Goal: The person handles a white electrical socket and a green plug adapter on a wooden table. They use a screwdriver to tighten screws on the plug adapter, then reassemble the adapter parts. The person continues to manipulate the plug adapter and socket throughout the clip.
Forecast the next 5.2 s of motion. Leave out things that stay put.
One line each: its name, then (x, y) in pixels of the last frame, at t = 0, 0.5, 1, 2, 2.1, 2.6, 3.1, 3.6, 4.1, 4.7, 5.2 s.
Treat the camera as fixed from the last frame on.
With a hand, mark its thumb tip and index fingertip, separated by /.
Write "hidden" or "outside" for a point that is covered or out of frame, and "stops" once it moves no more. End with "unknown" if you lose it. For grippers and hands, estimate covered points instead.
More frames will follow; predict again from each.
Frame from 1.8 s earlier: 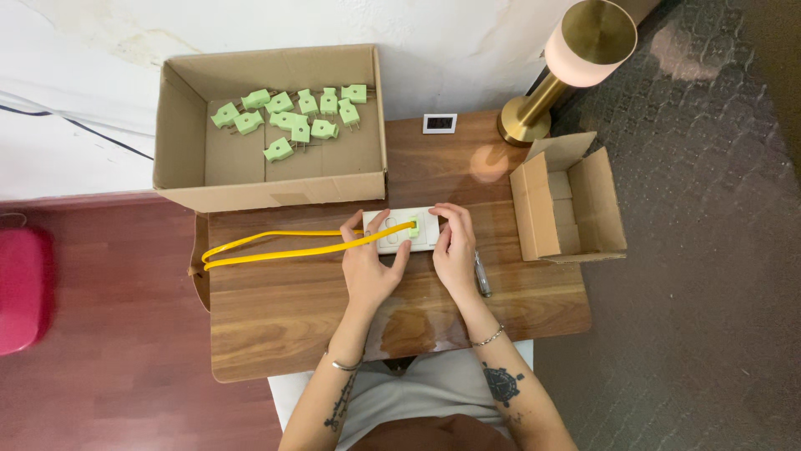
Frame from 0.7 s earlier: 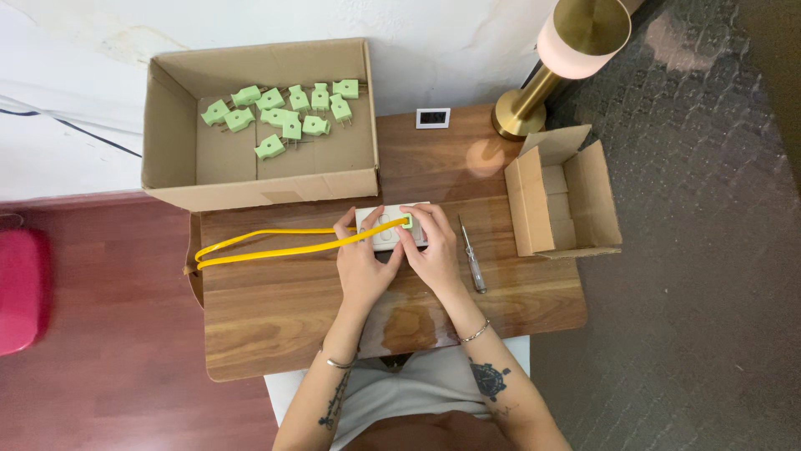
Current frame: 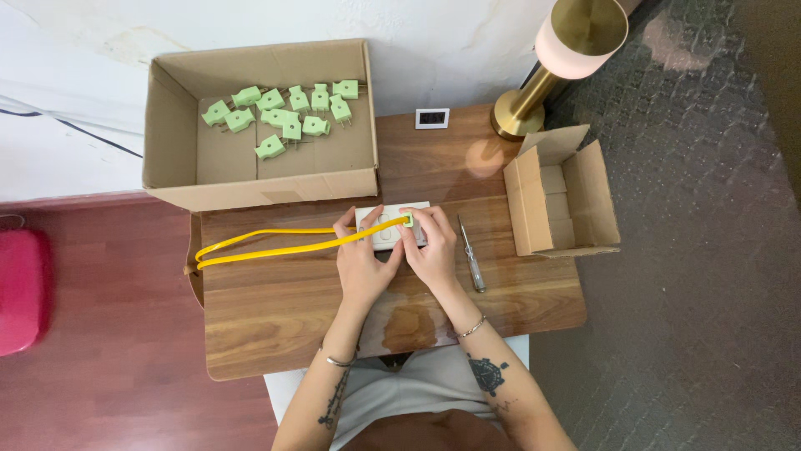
green plug body: (408, 220) (411, 221) (412, 219) (418, 261) (418, 267) stops
yellow cable: (283, 252) (283, 251) (284, 250) (289, 281) stops
clear-handled screwdriver: (472, 261) (472, 261) (472, 261) (472, 261) (472, 261) (472, 261) (472, 261) (474, 259) (477, 261) (450, 265) (445, 264)
left hand: (404, 244)/(383, 207) (406, 242)/(384, 206) (406, 241)/(383, 206) (419, 309)/(409, 305) (416, 309)/(408, 305) (413, 279)/(415, 260) (427, 278)/(420, 261) stops
right hand: (400, 223)/(401, 211) (401, 222)/(403, 212) (401, 219)/(405, 207) (408, 267)/(416, 258) (409, 274)/(416, 265) (421, 277)/(419, 273) (444, 273)/(432, 267) (474, 265)/(485, 268) (473, 266)/(487, 269) (445, 263)/(446, 254) (442, 261)/(441, 246)

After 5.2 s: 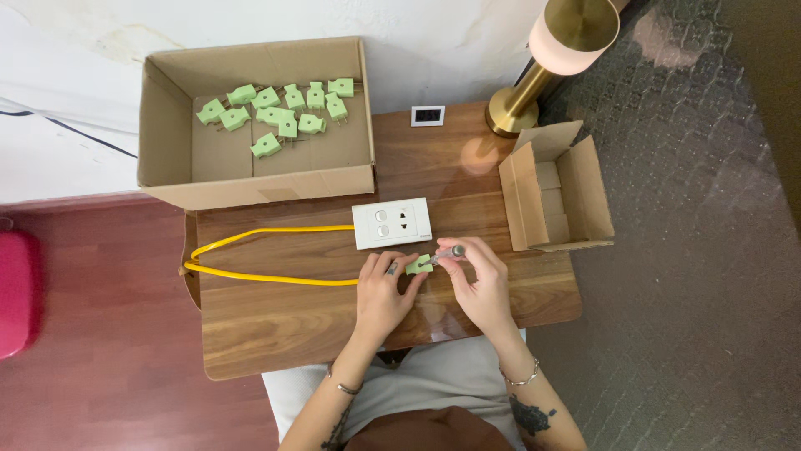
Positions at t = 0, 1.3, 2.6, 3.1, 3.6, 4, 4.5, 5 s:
clear-handled screwdriver: (444, 254) (425, 252) (437, 251) (429, 259) (433, 255) (432, 258) (432, 253) (430, 260)
right hand: (440, 256)/(439, 241) (411, 256)/(423, 249) (429, 252)/(431, 245) (423, 266)/(420, 245) (433, 256)/(418, 251) (419, 266)/(427, 247) (436, 254)/(421, 242) (416, 266)/(418, 254)

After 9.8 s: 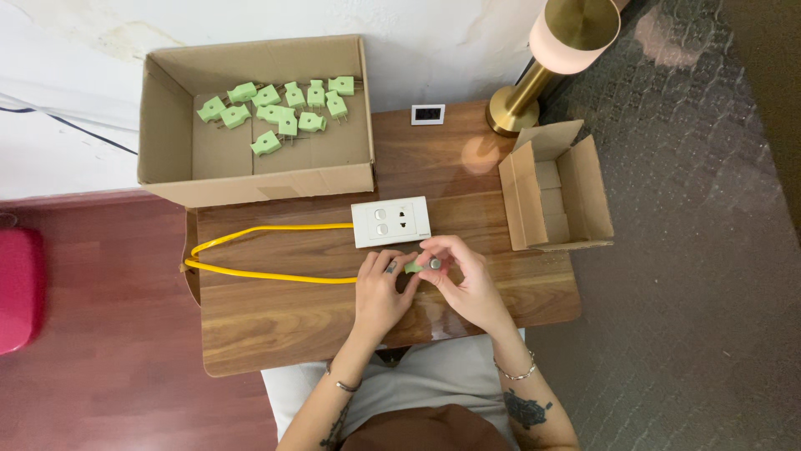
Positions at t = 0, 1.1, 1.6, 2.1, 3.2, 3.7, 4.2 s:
clear-handled screwdriver: (431, 264) (433, 261) (432, 256) (431, 264) (452, 259) (478, 234) (472, 233)
right hand: (418, 272)/(421, 245) (421, 265)/(425, 255) (424, 266)/(423, 240) (417, 271)/(422, 260) (455, 257)/(457, 249) (483, 251)/(494, 255) (475, 254)/(483, 250)

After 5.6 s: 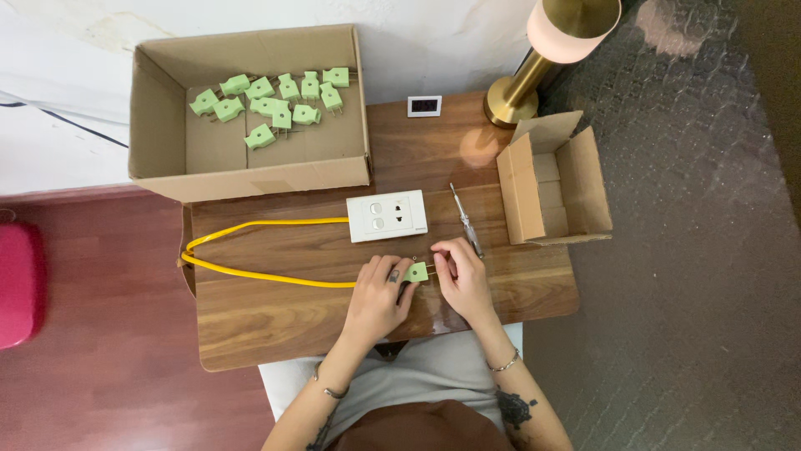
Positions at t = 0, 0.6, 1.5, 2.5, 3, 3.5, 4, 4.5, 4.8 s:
green plug cover: hidden (417, 264) (415, 264) (432, 247) (426, 246) (422, 249) (428, 241) stops
left hand: (414, 283)/(410, 264) (412, 278)/(412, 256) (395, 270)/(395, 270) stops
right hand: (437, 253)/(432, 248) (418, 271)/(419, 256) (414, 275)/(417, 254) (431, 255)/(434, 236) (436, 251)/(427, 237) (435, 253)/(422, 245) (438, 250)/(430, 242) stops

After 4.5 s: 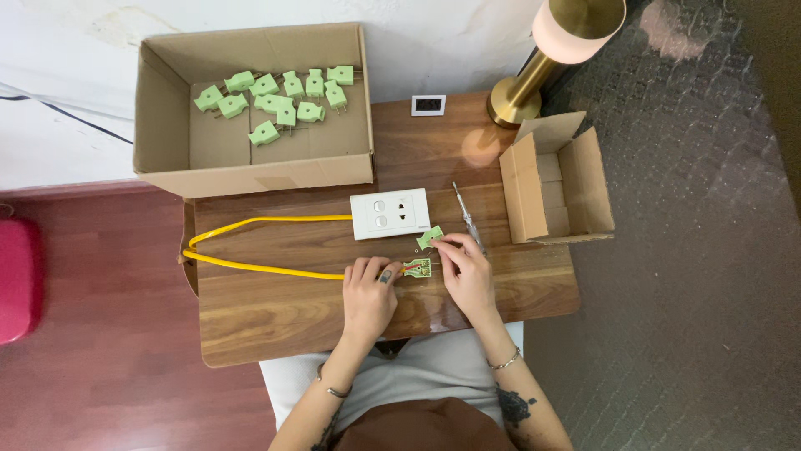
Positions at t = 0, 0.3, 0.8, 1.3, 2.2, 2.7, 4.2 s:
right hand: (442, 249)/(430, 243) (440, 250)/(431, 241) (442, 263)/(437, 259) (441, 263)/(438, 263) (448, 254)/(448, 254) (436, 272)/(435, 269) (430, 274)/(429, 260)

